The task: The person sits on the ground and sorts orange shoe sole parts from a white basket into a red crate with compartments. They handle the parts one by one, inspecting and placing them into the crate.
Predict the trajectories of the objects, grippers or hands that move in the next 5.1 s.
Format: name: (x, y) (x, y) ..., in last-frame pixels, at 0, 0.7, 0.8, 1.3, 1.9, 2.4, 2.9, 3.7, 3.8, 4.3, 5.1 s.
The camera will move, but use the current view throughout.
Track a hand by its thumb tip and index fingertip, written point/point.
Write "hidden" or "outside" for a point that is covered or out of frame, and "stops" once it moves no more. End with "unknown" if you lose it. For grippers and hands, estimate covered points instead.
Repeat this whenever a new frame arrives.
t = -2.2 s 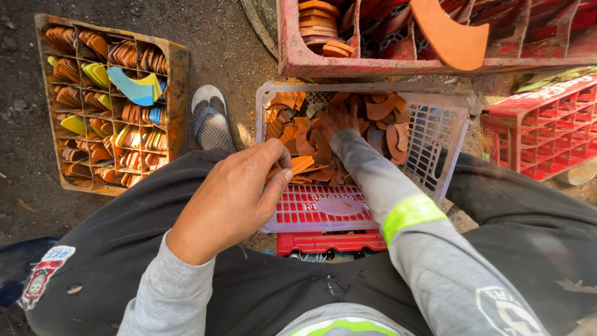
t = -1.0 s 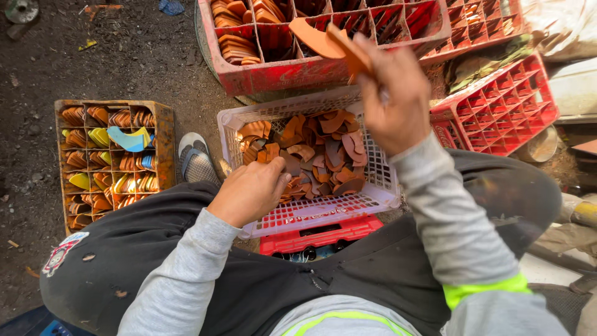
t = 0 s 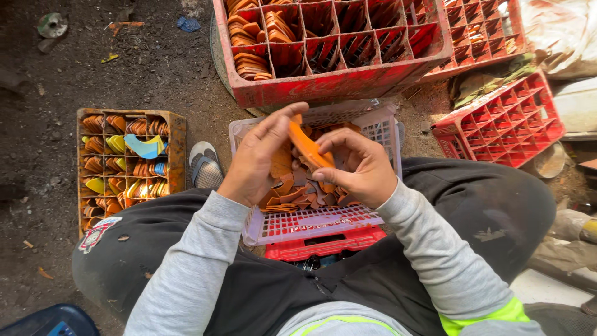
large curved orange sole piece: (304, 142) (299, 117) (292, 110) (199, 61) (231, 61) (219, 52) (223, 51) (226, 60) (235, 71) (326, 169) (361, 168)
small curved orange sole piece: (323, 170) (322, 81) (321, 67) outside (315, 24) (314, 0) (286, 72) (283, 79) stops
left hand: (286, 123)/(303, 112) (317, 125)/(313, 126) (313, 116)/(308, 115) (219, 49)/(221, 47) (252, 66)/(251, 60) (241, 68)/(237, 60) (242, 69)/(240, 62) (243, 81)/(239, 74) (253, 87)/(251, 84) (282, 143)/(283, 142) (296, 172)/(289, 157)
right hand: (320, 173)/(324, 148) (323, 147)/(321, 131) (321, 135)/(319, 118) outside (328, 32)/(328, 23) (327, 7)/outside (299, 72)/(296, 65) (299, 62)/(287, 58) (304, 56)/(295, 51) (338, 171)/(339, 162) (368, 170)/(367, 163)

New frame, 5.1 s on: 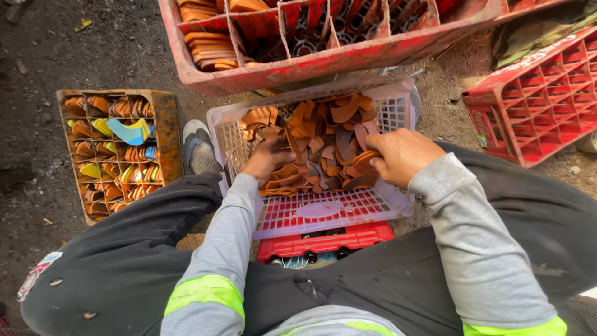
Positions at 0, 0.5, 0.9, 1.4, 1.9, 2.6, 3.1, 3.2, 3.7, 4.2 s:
curved orange sole piece: hidden hidden (240, 180) (266, 181) (278, 170) (292, 154) (273, 170) (274, 175) (276, 174) (239, 159)
curved orange sole piece: hidden hidden hidden hidden (280, 182) (296, 149) (278, 170) (279, 176) (281, 173) (333, 143)
left hand: (296, 155)/(289, 135) (277, 152)/(278, 138) (231, 156)/(255, 151) (254, 156)/(258, 151) (267, 155)/(277, 138) (262, 139)/(274, 125) (267, 142)/(280, 132) (273, 144)/(285, 137) (273, 141)/(279, 139) (244, 116)/(255, 110)
right hand: (373, 162)/(373, 152) (377, 163)/(377, 151) (314, 146)/(310, 133) (293, 130)/(298, 120) (287, 207)/(280, 173) (315, 169)/(301, 155) (279, 202)/(284, 182) (276, 210)/(284, 192) (282, 204)/(285, 192) (351, 136)/(347, 130)

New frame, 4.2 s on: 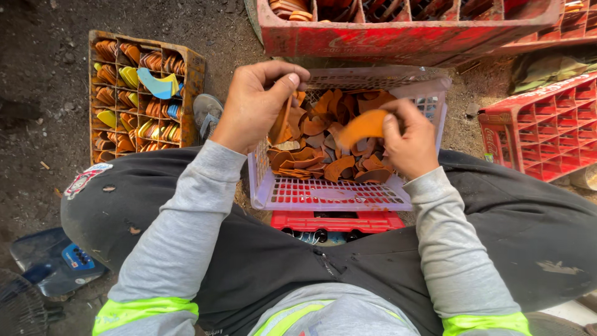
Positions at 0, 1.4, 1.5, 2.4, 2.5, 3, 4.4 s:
curved orange sole piece: (282, 119) (267, 126) (282, 133) (311, 135) (311, 137) (323, 128) (340, 70)
curved orange sole piece: hidden (301, 123) (308, 129) (315, 138) (315, 140) (326, 130) (340, 75)
left hand: (297, 78)/(307, 74) (275, 94)/(282, 91) (291, 98)/(298, 94) (308, 104)/(316, 98) (307, 103)/(314, 97) (301, 107)/(311, 94) (310, 66)/(320, 48)
right hand: (384, 122)/(380, 117) (313, 117)/(305, 99) (319, 126)/(316, 105) (315, 166)/(317, 130) (316, 166)/(317, 130) (343, 144)/(325, 120) (365, 141)/(363, 125)

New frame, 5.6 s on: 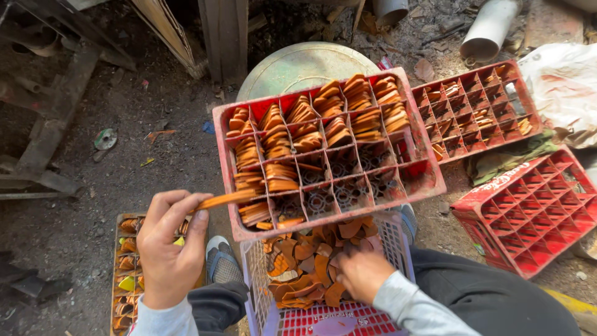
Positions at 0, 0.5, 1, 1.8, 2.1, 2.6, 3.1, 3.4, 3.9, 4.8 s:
curved orange sole piece: (227, 199) (255, 205) hidden hidden hidden hidden hidden hidden hidden hidden
curved orange sole piece: (229, 202) (256, 208) hidden hidden hidden hidden hidden hidden hidden hidden
left hand: (203, 212)/(202, 196) (231, 214)/(234, 199) (264, 232)/(272, 205) (287, 231)/(292, 217) (297, 222)/(295, 213) (305, 221)/(298, 218) (309, 226)/(308, 222) (311, 232)/(310, 222) (311, 229)/(311, 217) (310, 219)/(310, 208)
right hand: (340, 280)/(347, 266) (328, 280)/(328, 264) (326, 281)/(326, 265) (323, 282)/(324, 266) (330, 278)/(339, 273) (316, 172)/(322, 157) (332, 158)/(341, 151) (325, 168)/(339, 155) (335, 156)/(343, 141) (326, 153)/(329, 140)

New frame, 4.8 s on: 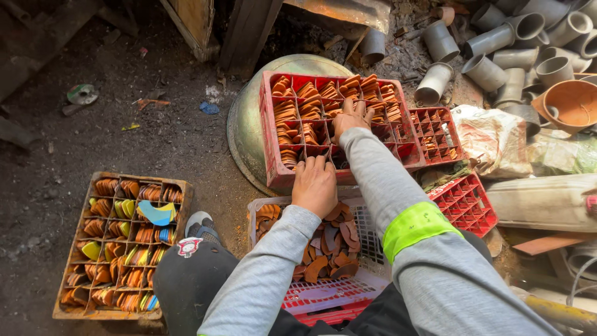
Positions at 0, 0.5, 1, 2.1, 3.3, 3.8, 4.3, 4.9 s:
curved orange sole piece: hidden hidden hidden hidden (336, 143) (337, 129) (317, 118) (314, 121)
left hand: (327, 181)/(328, 172) (326, 185)/(326, 177) (326, 187)/(325, 180) (328, 185)/(325, 177) (328, 186)/(324, 179) (323, 138)/(321, 125) (300, 134)/(298, 127) (298, 133)/(298, 125)
right hand: (335, 137)/(337, 128) (330, 147)/(333, 136) (339, 143)/(341, 131) (341, 134)/(341, 128) (344, 136)/(343, 136) (355, 132)/(339, 130) (331, 118)/(330, 110) (329, 122)/(323, 116)

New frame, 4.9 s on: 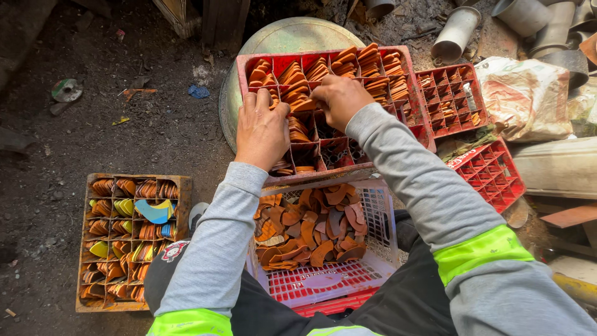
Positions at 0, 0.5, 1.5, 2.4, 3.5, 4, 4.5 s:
dark sole piece: hidden hidden hidden hidden hidden (308, 230) (317, 241)
left hand: (285, 122)/(283, 112) (287, 122)/(285, 114) (292, 160)/(285, 159) (312, 204)/(311, 201) (308, 203)/(320, 203) (307, 200)/(330, 204) (312, 209)/(327, 210)
right hand: (321, 103)/(314, 97) (320, 104)/(314, 98) (348, 168)/(345, 161) (366, 220)/(371, 217) (370, 227)/(371, 212) (358, 226)/(365, 214) (341, 233)/(339, 224)

